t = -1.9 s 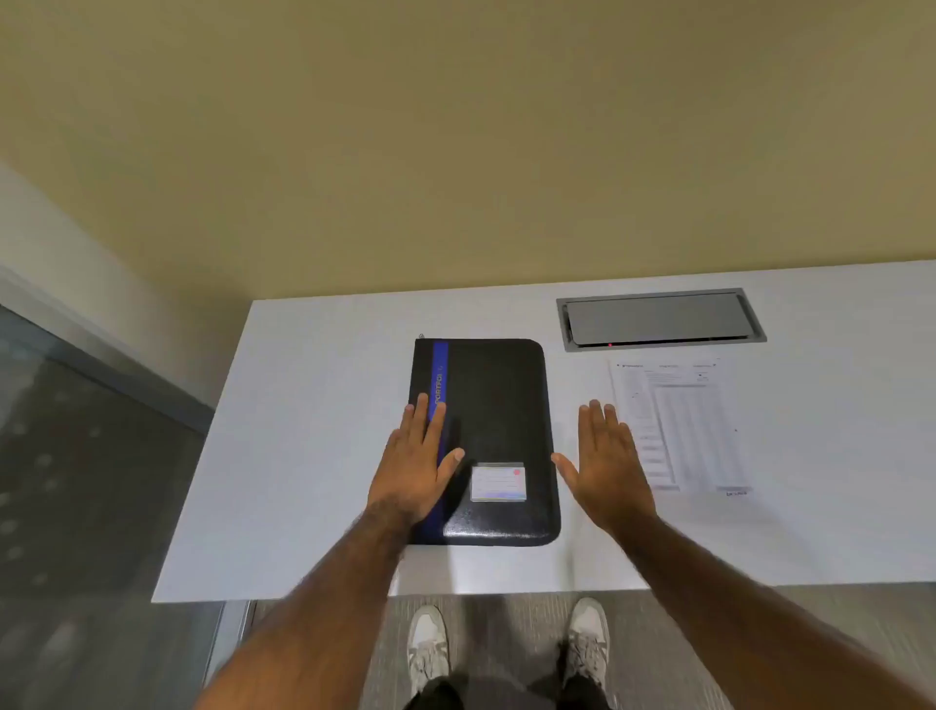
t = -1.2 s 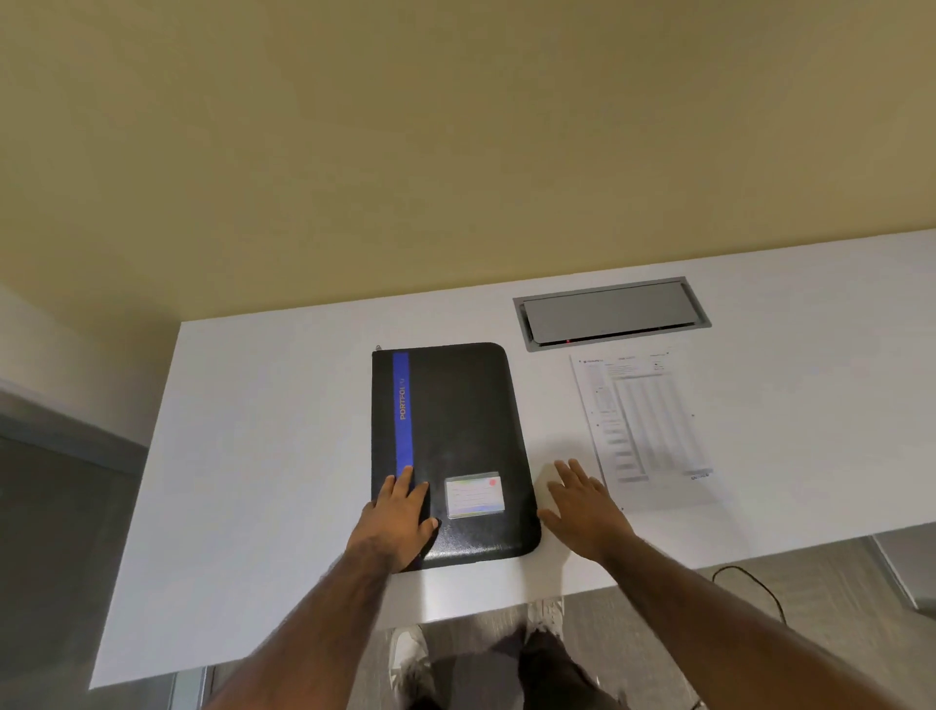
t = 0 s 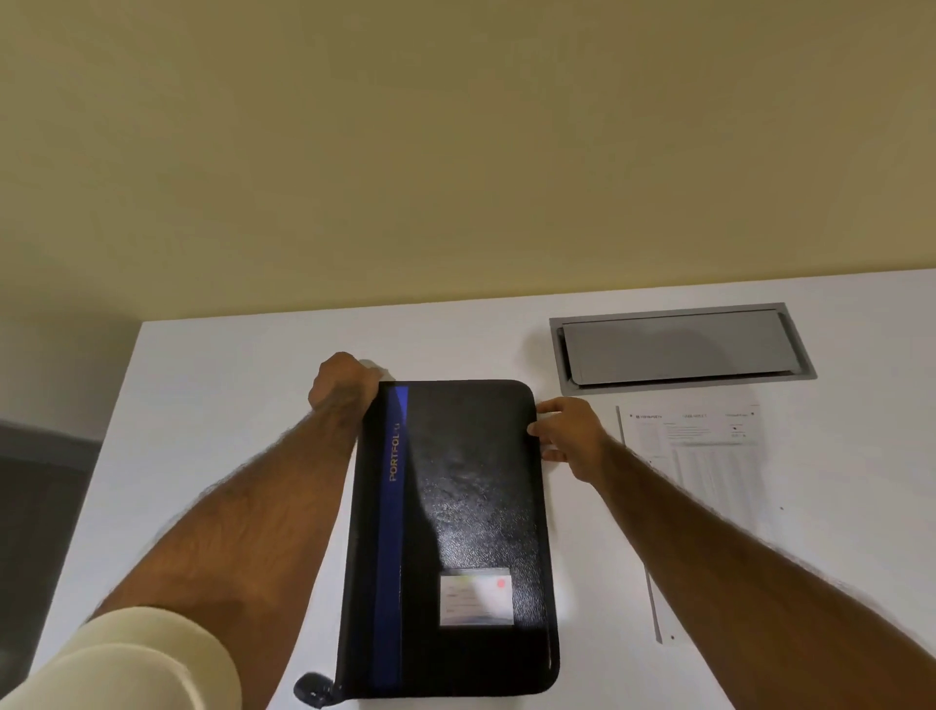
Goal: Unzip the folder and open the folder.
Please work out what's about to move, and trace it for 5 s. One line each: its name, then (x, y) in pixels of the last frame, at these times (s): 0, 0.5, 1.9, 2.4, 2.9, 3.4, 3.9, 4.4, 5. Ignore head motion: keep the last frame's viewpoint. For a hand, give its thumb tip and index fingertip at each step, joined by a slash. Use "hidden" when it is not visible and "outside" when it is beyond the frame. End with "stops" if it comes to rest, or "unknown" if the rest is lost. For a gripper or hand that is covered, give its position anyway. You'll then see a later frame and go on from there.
left hand: (376, 375)/(363, 383) (374, 374)/(359, 369) (393, 374)/(383, 354) (374, 374)/(363, 364) (463, 373)/(458, 364) (493, 397)/(483, 388) (472, 396)/(473, 388) (473, 390)/(476, 382) (475, 372)/(476, 365)
right hand: (531, 429)/(533, 415) (526, 421)/(529, 418) (531, 409)/(533, 391) (536, 411)/(541, 410) (518, 414)/(520, 413) (527, 386)/(515, 370) (516, 378)/(485, 375) (518, 376)/(498, 384) (561, 422)/(540, 423)

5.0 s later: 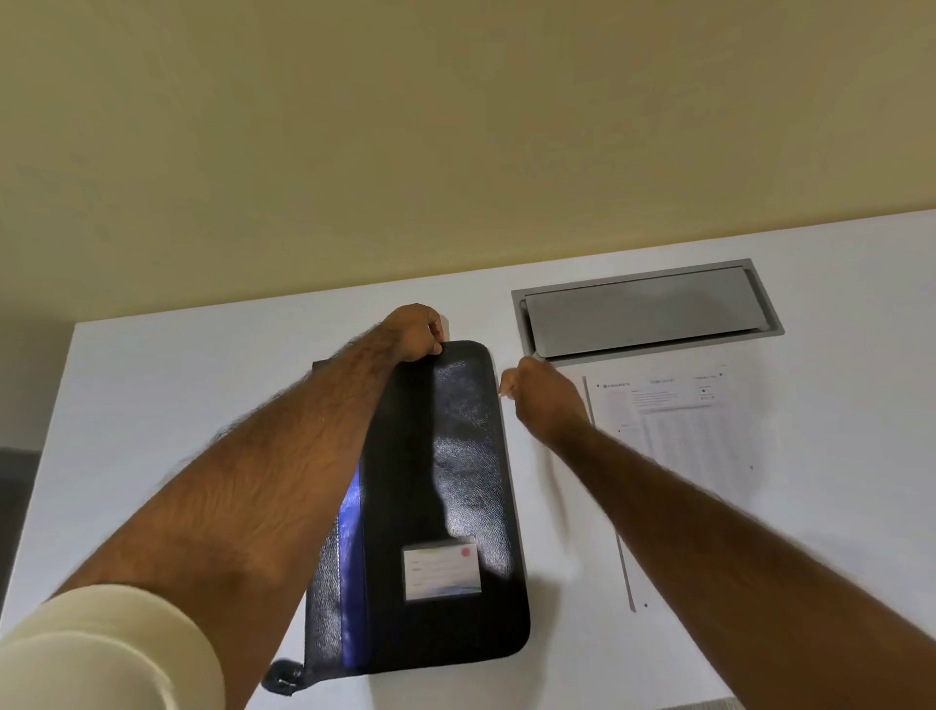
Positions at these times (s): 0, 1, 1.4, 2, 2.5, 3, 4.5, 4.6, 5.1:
black zip portfolio folder with blue stripe: (412, 507) (412, 482) (416, 482) (413, 479) (410, 481) (407, 480) (397, 494) (391, 504) (322, 575)
left hand: (435, 351)/(436, 344) (517, 522)/(543, 511) (509, 533)/(516, 526) (507, 546)/(523, 521) (494, 679)/(475, 689) (492, 647)/(477, 666) (360, 696)/(276, 657) (374, 709)/(292, 643) (139, 663)/(117, 570)
right hand: (526, 397)/(505, 400) (556, 553)/(539, 554) (551, 602)/(546, 597) (505, 653)/(502, 660) (518, 581)/(514, 584) (520, 601)/(517, 604) (492, 592)/(488, 607) (458, 601)/(464, 621) outside

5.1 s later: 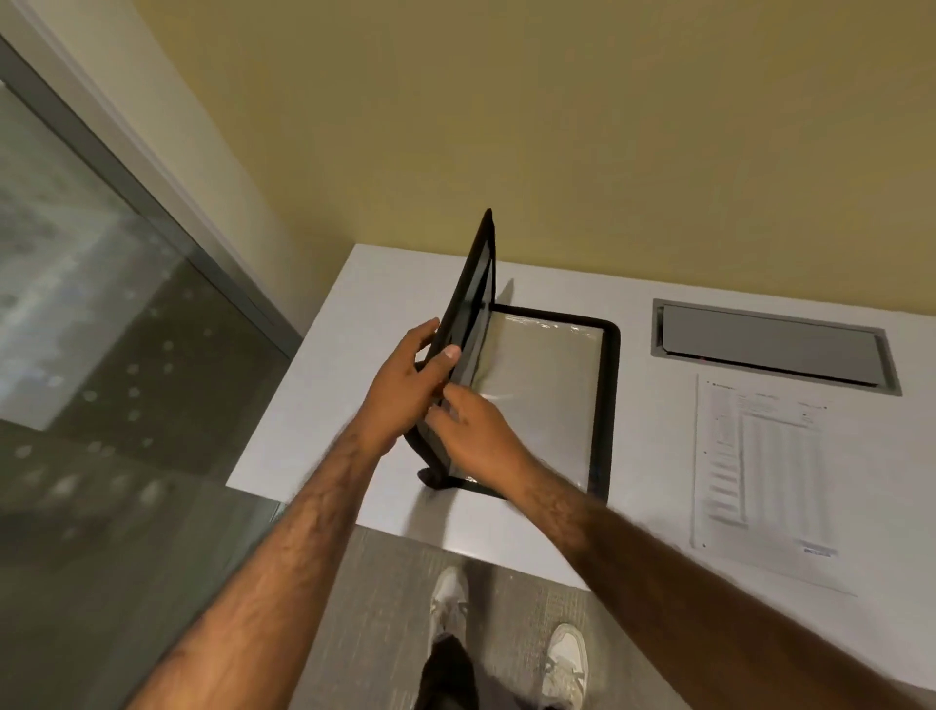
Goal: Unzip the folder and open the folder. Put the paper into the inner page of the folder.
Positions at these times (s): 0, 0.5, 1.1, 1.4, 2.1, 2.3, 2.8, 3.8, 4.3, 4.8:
black zip portfolio folder with blue stripe: (497, 395) (463, 381) (462, 390) (461, 391) (458, 389) (462, 387) (473, 389) stops
stack of printed white paper sheets: (769, 477) (769, 477) (769, 477) (769, 477) (769, 477) (769, 477) (769, 477) (761, 479) (780, 473) (817, 425)
left hand: (451, 348)/(439, 317) (354, 352)/(352, 317) (358, 407)/(339, 374) (398, 435)/(373, 397) (455, 426)/(433, 390) (510, 424)/(485, 383) (707, 506)/(695, 434) (708, 529)/(713, 456) (706, 530)/(712, 457) (784, 395)/(764, 389)
right hand: (426, 404)/(416, 401) (523, 470)/(539, 435) (551, 496)/(573, 451) (546, 503)/(578, 451) (580, 490)/(605, 445) (638, 483)/(652, 449) (797, 462)/(801, 430) (801, 432)/(819, 397) (829, 466)/(823, 447) (897, 447)/(880, 421)

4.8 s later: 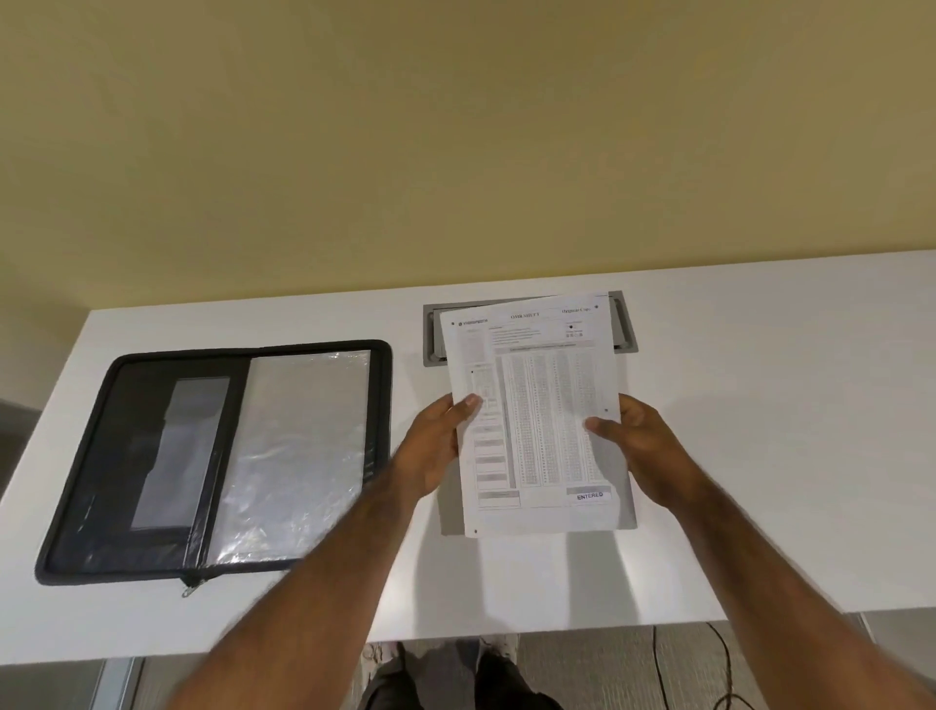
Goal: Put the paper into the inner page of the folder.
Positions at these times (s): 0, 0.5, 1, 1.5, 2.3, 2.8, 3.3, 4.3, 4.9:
stack of printed white paper sheets: (535, 414) (553, 377) (551, 392) (554, 391) (557, 395) (563, 400) (561, 404) (374, 316) (326, 254)
left hand: (484, 401)/(486, 391) (507, 379)/(505, 359) (508, 385)/(503, 365) (508, 381)/(509, 362) (518, 382)/(514, 361) (523, 384)/(520, 365) (517, 399)/(515, 378) (257, 383)/(265, 353) (264, 367)/(269, 370)
right hand: (588, 423)/(578, 399) (595, 399)/(603, 370) (592, 402)/(599, 374) (601, 395)/(606, 363) (604, 402)/(609, 369) (611, 403)/(615, 372) (609, 420)/(608, 389) (418, 311)/(422, 316) (365, 251)/(365, 254)

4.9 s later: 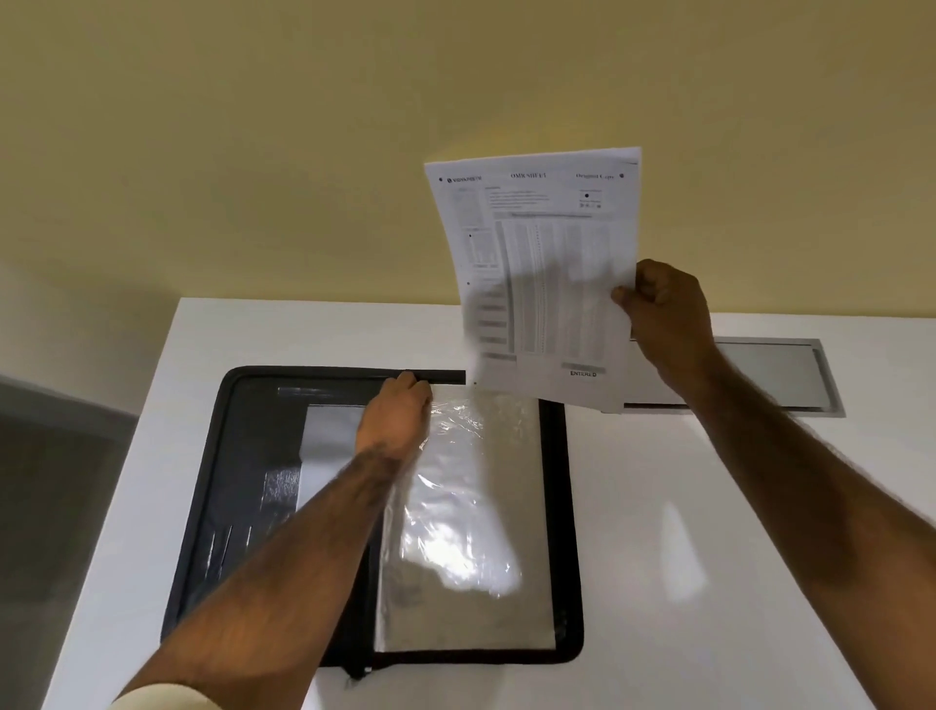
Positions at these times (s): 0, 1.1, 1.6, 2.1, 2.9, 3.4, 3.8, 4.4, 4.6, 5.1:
stack of printed white paper sheets: (544, 281) (509, 241) (528, 237) (515, 239) (477, 269) (449, 284) (421, 290) (429, 309) (430, 309) (439, 318)
left hand: (423, 403)/(424, 404) (443, 382)/(454, 390) (457, 381)/(459, 390) (445, 406)/(451, 416) (451, 410)/(463, 420) (444, 407)/(457, 415) (452, 399)/(461, 406) (483, 409)/(489, 409) (504, 413)/(505, 412) (516, 403)/(515, 403)
right hand: (617, 290)/(614, 294) (589, 251)/(593, 257) (613, 250)/(614, 256) (598, 253)/(594, 258) (552, 258)/(550, 262) (520, 264)/(515, 264) (496, 278)/(492, 273) (494, 299)/(491, 299) (497, 301)/(494, 302) (507, 312)/(512, 311)

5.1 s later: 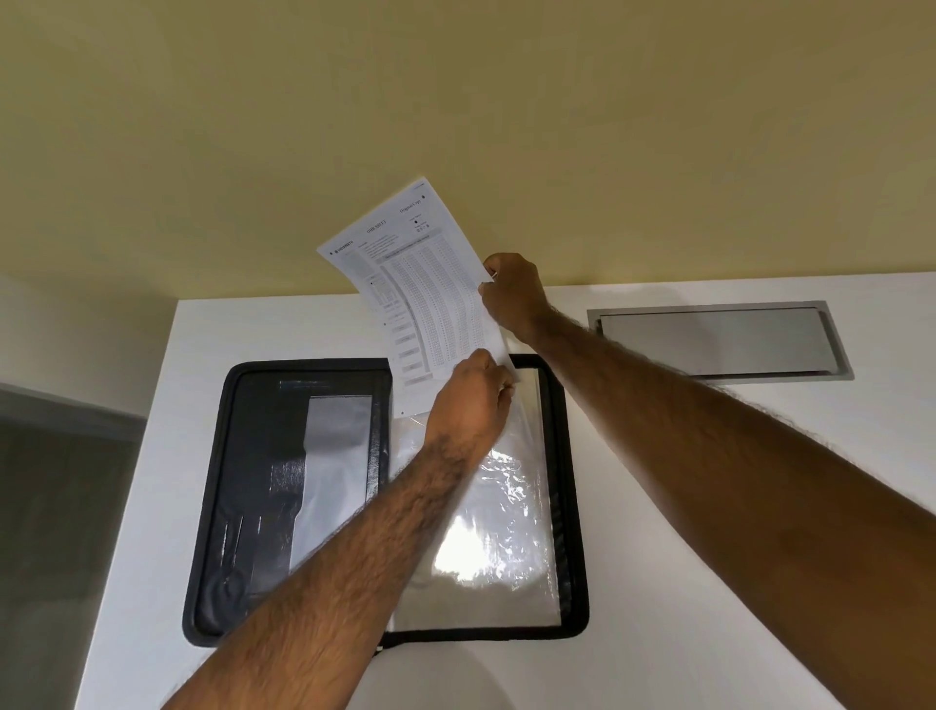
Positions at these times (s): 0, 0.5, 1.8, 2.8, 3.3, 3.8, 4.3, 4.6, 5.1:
stack of printed white paper sheets: (427, 303) (431, 307) (445, 311) (457, 385) (468, 415) (468, 435) (474, 480) (476, 507) (467, 505)
left hand: (507, 383)/(508, 384) (502, 409)/(500, 396) (511, 358)/(530, 359) (533, 358)/(537, 360) (440, 387)/(457, 360) (440, 376)/(459, 379) (442, 374)/(456, 375) (444, 370)/(456, 375) (458, 478)/(422, 436)
right hand: (496, 293)/(499, 291) (503, 299)/(504, 294) (509, 310)/(505, 302) (525, 336)/(506, 323) (513, 339)/(503, 311) (524, 331)/(497, 332) (516, 370)/(498, 375) (502, 382)/(500, 393) (548, 445)/(555, 416)

